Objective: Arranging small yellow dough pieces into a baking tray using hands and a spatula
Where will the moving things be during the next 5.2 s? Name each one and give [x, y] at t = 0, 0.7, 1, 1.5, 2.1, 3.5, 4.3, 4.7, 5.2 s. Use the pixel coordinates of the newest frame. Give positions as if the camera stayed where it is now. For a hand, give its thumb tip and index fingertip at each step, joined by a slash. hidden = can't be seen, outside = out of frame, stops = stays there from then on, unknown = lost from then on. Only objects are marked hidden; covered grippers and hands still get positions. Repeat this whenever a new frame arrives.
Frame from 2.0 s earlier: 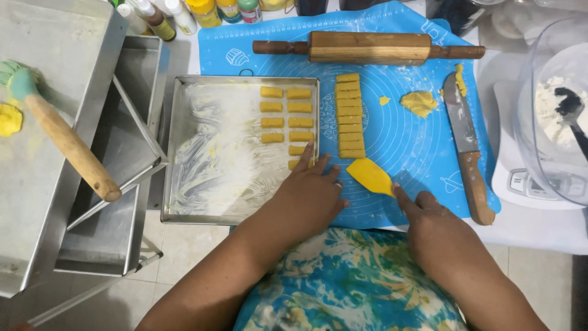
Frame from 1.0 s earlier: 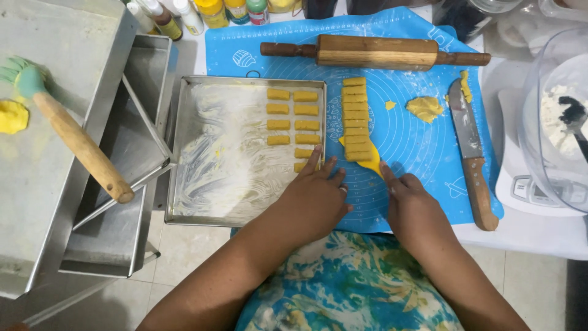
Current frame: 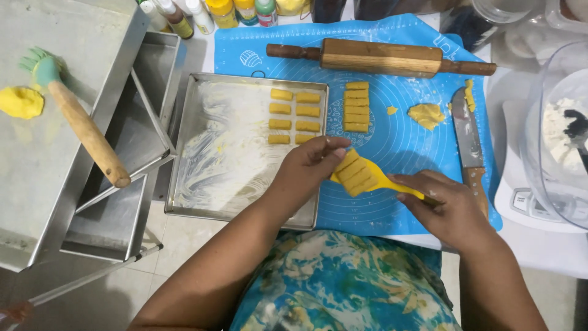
yellow plastic spatula: [393, 186] [389, 189] [388, 189] [386, 187] [403, 178] [356, 177] stops
small yellow dough piece: [345, 161] [343, 164] [340, 165] [335, 159] [314, 142] [342, 160] [345, 163] [323, 171] [296, 143]
small yellow dough piece: [351, 170] [348, 178] [348, 180] [342, 175] [363, 154] hidden hidden hidden hidden
small yellow dough piece: [356, 178] [353, 186] [352, 186] [346, 182] [367, 163] stops
small yellow dough piece: [362, 187] [357, 192] [357, 191] [352, 188] [371, 170] hidden hidden hidden hidden
left hand: [343, 152]/[351, 145] [348, 164]/[357, 146] [344, 164]/[354, 148] [341, 159]/[342, 137] [310, 134]/[308, 121] [344, 157]/[334, 140] [334, 156]/[327, 138] [316, 166]/[310, 147] [226, 151]/[213, 136]
right hand: [401, 199]/[392, 174] [401, 202]/[388, 181] [400, 201]/[386, 179] [394, 200]/[383, 178] [406, 188]/[402, 167] [342, 178]/[348, 145] [351, 173]/[348, 147] [329, 175]/[320, 165] [298, 151]/[296, 137]

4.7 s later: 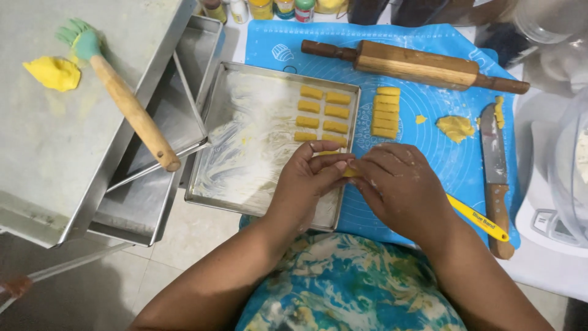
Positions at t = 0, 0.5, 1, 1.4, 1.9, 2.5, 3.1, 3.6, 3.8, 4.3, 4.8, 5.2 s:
small yellow dough piece: [351, 171] [322, 140] [302, 148] stops
left hand: [345, 165]/[338, 145] [253, 141]/[241, 125] [258, 146]/[247, 129] [261, 146]/[252, 128] [289, 144]/[280, 125] [308, 148]/[299, 127] [353, 164]/[353, 141] [395, 167]/[397, 137] [391, 163]/[398, 137] [395, 157]/[396, 137] [395, 153]/[394, 136] [396, 152]/[393, 132]
right hand: [357, 175]/[350, 164] [324, 148]/[323, 134] [308, 156]/[308, 144] [319, 146]/[316, 141] [398, 164]/[405, 145] [376, 168]/[396, 147] [384, 164]/[385, 146] [393, 164]/[394, 145] [394, 170]/[398, 141] [409, 152]/[407, 135] [414, 164]/[411, 129] [414, 171]/[425, 135]

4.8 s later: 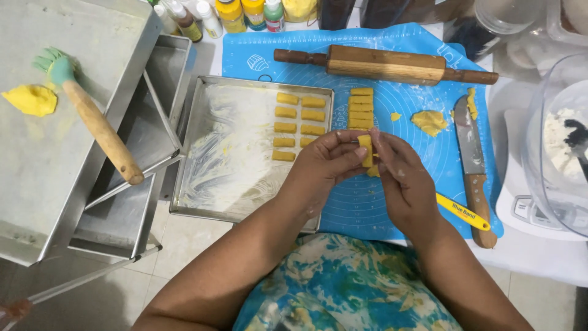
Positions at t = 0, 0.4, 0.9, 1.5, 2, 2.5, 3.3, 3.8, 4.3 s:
small yellow dough piece: [366, 151] [363, 150] [371, 153] [375, 161] [360, 154] [360, 158] [339, 148] [309, 189] [303, 200]
left hand: [366, 152]/[365, 135] [364, 151]/[363, 132] [369, 157]/[367, 136] [363, 153]/[377, 140] [365, 155]/[363, 134] [364, 159]/[361, 135] [320, 139]/[332, 113] [254, 144]/[259, 123] [263, 151]/[262, 125]
right hand: [383, 161]/[375, 128] [383, 168]/[389, 133] [373, 166]/[386, 141] [381, 166]/[383, 143] [369, 178]/[382, 133] [375, 178]/[379, 134] [342, 148]/[340, 137] [317, 197]/[315, 185] [309, 202]/[310, 196]

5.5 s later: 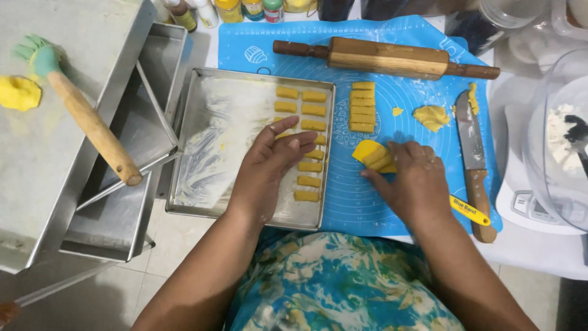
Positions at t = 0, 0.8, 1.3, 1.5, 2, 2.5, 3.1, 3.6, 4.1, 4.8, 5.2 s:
small yellow dough piece: [375, 156] [375, 161] [375, 165] [370, 161] [356, 146] [357, 143] [367, 159] [364, 156] [362, 148] [353, 150] [349, 152]
small yellow dough piece: [380, 164] [381, 168] [384, 167] [392, 160] [383, 161] stops
left hand: [298, 142]/[296, 119] [373, 163]/[373, 143] [372, 165]/[373, 148] [368, 159]/[370, 145] [356, 147]/[353, 132] [356, 143]/[352, 123] [347, 145]/[357, 144] [348, 145]/[359, 142] [355, 151]/[355, 134] [361, 153]/[349, 138] [358, 154]/[346, 140]
right hand: [367, 173]/[388, 144] [367, 176]/[380, 145] [383, 167]/[385, 144] [393, 163]/[395, 140] [389, 154]/[387, 136] [372, 168]/[386, 131] [373, 162]/[376, 146] [374, 158]/[375, 145] [371, 170]/[382, 125] [363, 176]/[373, 130] [359, 176]/[367, 130]

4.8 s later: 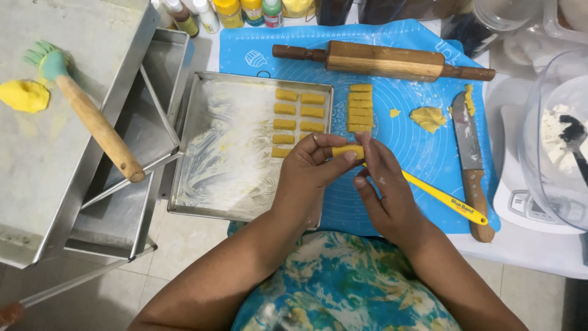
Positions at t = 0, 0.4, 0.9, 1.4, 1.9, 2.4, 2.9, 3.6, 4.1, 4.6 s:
small yellow dough piece: [348, 152] [344, 154] [344, 164] [337, 168] [333, 171] [323, 169] [304, 211] [303, 212] [308, 214] [308, 214]
left hand: [357, 155]/[346, 141] [354, 156]/[343, 142] [338, 155]/[338, 135] [323, 148]/[335, 137] [319, 146]/[336, 136] [308, 144]/[323, 134] [273, 141]/[276, 122] [280, 145]/[282, 125] [283, 135]/[280, 115] [318, 148]/[321, 132]
right hand: [359, 177]/[368, 132] [356, 178]/[362, 132] [351, 170]/[350, 151] [342, 174]/[341, 153] [331, 175]/[329, 155] [332, 172]/[327, 158] [310, 216]/[309, 204] [313, 211]/[308, 205] [379, 170]/[389, 154] [371, 170]/[374, 157]

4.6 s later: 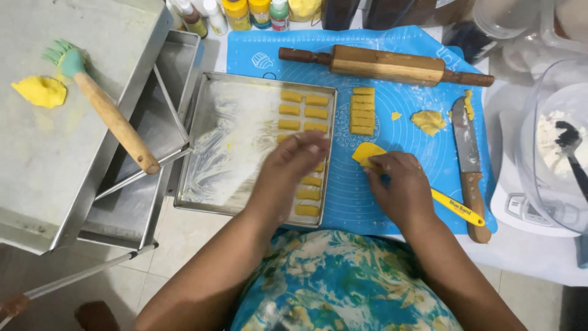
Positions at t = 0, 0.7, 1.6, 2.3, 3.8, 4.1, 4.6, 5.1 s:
small yellow dough piece: [377, 169] [385, 183] [392, 181] [369, 159] [375, 182] [360, 169] [339, 161] [299, 156]
left hand: [318, 148]/[322, 132] [373, 179]/[375, 153] [387, 184]/[382, 149] [371, 164]/[358, 135] [376, 189]/[368, 136] [337, 150]/[345, 134] [331, 149]/[335, 129] [252, 134]/[245, 116]
right hand: [370, 170]/[372, 158] [385, 191]/[388, 164] [392, 187]/[392, 168] [378, 186]/[396, 138] [396, 162]/[368, 150] [362, 175]/[362, 157] [344, 166]/[341, 155] [302, 164]/[301, 153]

